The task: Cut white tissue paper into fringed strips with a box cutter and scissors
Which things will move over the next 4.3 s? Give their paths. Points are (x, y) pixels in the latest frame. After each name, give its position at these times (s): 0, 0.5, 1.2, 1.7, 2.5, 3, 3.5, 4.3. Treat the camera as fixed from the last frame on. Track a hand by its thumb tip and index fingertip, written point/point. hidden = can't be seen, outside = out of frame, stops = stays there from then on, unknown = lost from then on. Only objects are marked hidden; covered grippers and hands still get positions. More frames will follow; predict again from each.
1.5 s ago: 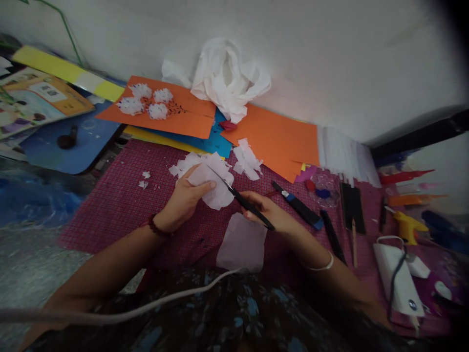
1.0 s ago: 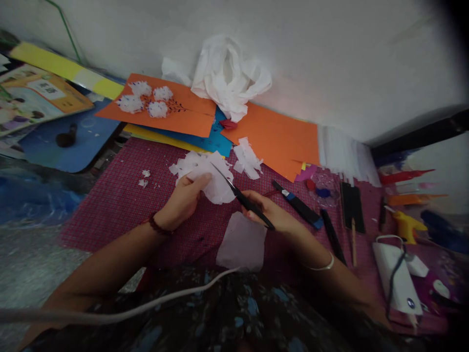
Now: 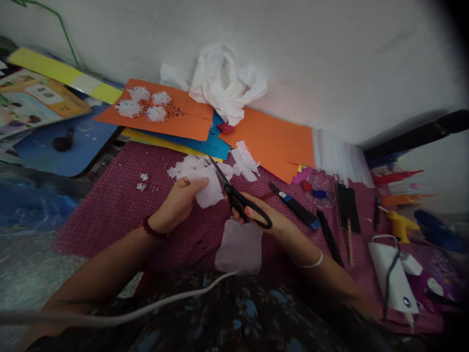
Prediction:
black-handled scissors: (234, 196) (232, 193) (251, 191) (236, 201) (235, 201) stops
white tissue paper piece: (207, 187) (207, 187) (202, 171) (204, 177) (203, 175) (199, 174) (211, 192) (211, 189)
left hand: (212, 179)/(210, 179) (213, 180)/(212, 180) (200, 174)/(196, 171) (208, 180)/(207, 175) (210, 180)/(207, 174) (200, 174)/(199, 171) (214, 190)/(213, 191) (213, 180)/(198, 197)
right hand: (247, 210)/(229, 205) (242, 208)/(230, 203) (262, 211)/(243, 202) (245, 222)/(230, 203) (239, 222)/(229, 207) (236, 224)/(229, 205) (243, 226)/(230, 209) (237, 223)/(229, 209)

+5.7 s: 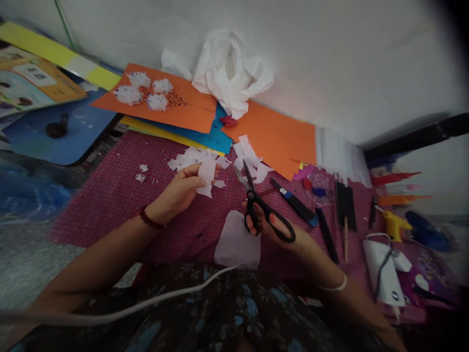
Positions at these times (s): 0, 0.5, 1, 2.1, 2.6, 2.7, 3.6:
black-handled scissors: (254, 198) (238, 200) (230, 185) (224, 181) (231, 180) (231, 182) (220, 177)
white tissue paper piece: (207, 178) (203, 188) hidden (194, 166) (194, 160) (193, 159) (190, 160)
left hand: (208, 184)/(212, 176) (206, 193)/(213, 191) unknown
right hand: (272, 214)/(244, 211) (252, 220)/(235, 211) (238, 202)/(232, 196) (229, 193)/(224, 190) (238, 196)/(232, 193) (238, 199)/(230, 194) (229, 192)/(221, 187)

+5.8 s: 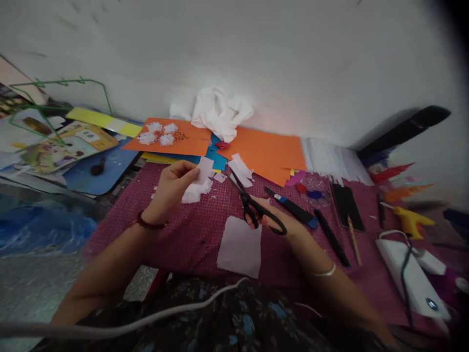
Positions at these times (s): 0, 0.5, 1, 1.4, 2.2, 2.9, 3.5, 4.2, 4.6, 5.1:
black-handled scissors: (248, 200) (219, 201) (220, 193) (224, 192) (222, 198) (223, 196) (217, 191) (294, 182) (293, 190) (317, 186)
short white tissue strip: (204, 169) (188, 180) (195, 175) (189, 175) (193, 180) (188, 178) (189, 182) hidden hidden hidden
left hand: (200, 172)/(198, 175) (187, 183)/(183, 186) (192, 181)/(190, 180) (189, 181)/(185, 181) (192, 186)/(189, 187) (188, 182)/(185, 184) (192, 187)/(189, 187) (189, 182)/(189, 179) (235, 199)/(236, 198) (256, 201)/(259, 199)
right hand: (264, 220)/(239, 198) (222, 216)/(211, 199) (221, 202)/(214, 193) (228, 201)/(219, 196) (220, 209)/(214, 198) (221, 207)/(217, 198) (220, 201)/(213, 198) (309, 192)/(281, 186) (303, 205)/(280, 194) (317, 198)/(298, 186)

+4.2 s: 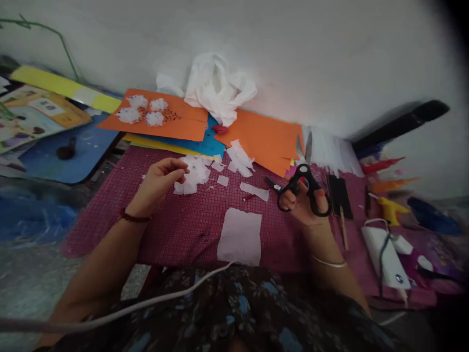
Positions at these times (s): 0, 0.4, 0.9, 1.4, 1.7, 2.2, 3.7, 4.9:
black-handled scissors: (303, 176) (299, 184) (324, 180) (269, 202) (236, 197) (233, 192) (232, 188) (229, 189)
narrow white tissue strip: (254, 191) (254, 191) (263, 192) (219, 167) (199, 178) stops
left hand: (187, 172)/(186, 169) (238, 192)/(239, 191) (257, 192)/(260, 191) (226, 174)/(217, 177) (206, 182)/(200, 187) (206, 180)/(202, 183) (204, 179)/(198, 182) (202, 178)/(197, 181)
right hand: (318, 187)/(287, 179) (309, 200)/(284, 187) (323, 193)/(303, 180) (270, 218)/(255, 193) (238, 213)/(228, 192) (231, 204)/(222, 188) (230, 200)/(224, 188) (227, 205)/(221, 189)

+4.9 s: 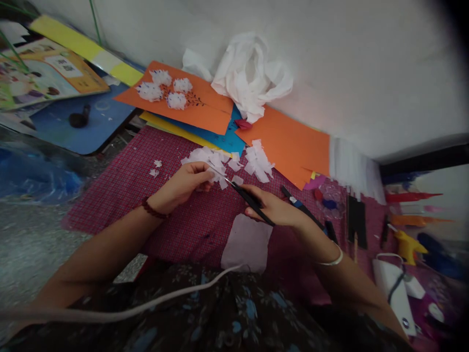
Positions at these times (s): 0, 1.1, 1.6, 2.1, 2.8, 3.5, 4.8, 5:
black-handled scissors: (243, 194) (261, 212) (302, 212) (298, 209) (300, 204) (299, 202) (240, 204) (242, 209)
ragged white tissue strip: hidden hidden hidden hidden (268, 162) (268, 141) (203, 184) (205, 182)
left hand: (217, 176)/(211, 179) (221, 181)/(220, 183) (219, 183)/(224, 173) (244, 221)/(242, 219) (264, 163)/(270, 165) (268, 142)/(265, 138) (208, 183)/(214, 165) (208, 188)/(215, 162)
right hand: (241, 211)/(234, 191) (292, 239)/(246, 224) (322, 231)/(285, 216) (310, 226)/(281, 214) (311, 215)/(286, 207) (308, 214)/(283, 206) (249, 221)/(242, 218) (241, 223)/(232, 208)

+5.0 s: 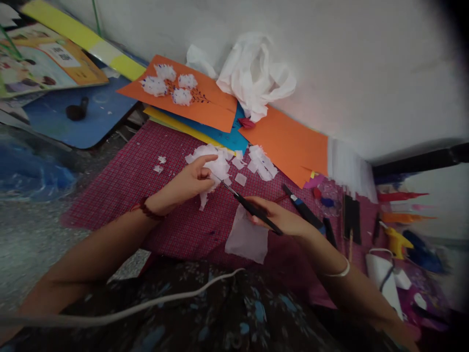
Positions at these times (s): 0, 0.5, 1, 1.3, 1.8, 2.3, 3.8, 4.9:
black-handled scissors: (248, 205) (248, 200) (249, 191) (254, 194) (255, 195) (252, 202) (255, 196) (252, 190)
ragged white tissue strip: (211, 179) (213, 175) (209, 181) (211, 176) (208, 171) (213, 176) (212, 166) (216, 173)
left hand: (215, 185)/(220, 159) (217, 179)/(220, 154) (216, 180)/(211, 182) (215, 173)/(209, 177) (212, 168)/(207, 168) (217, 179)/(211, 183) (214, 165)/(206, 140) (217, 173)/(211, 173)
right hand: (247, 219)/(237, 205) (244, 212)/(236, 199) (251, 202)/(242, 194) (262, 211)/(242, 194) (266, 212)/(247, 200) (253, 220)/(239, 198) (253, 211)/(242, 190) (246, 199)/(239, 186)

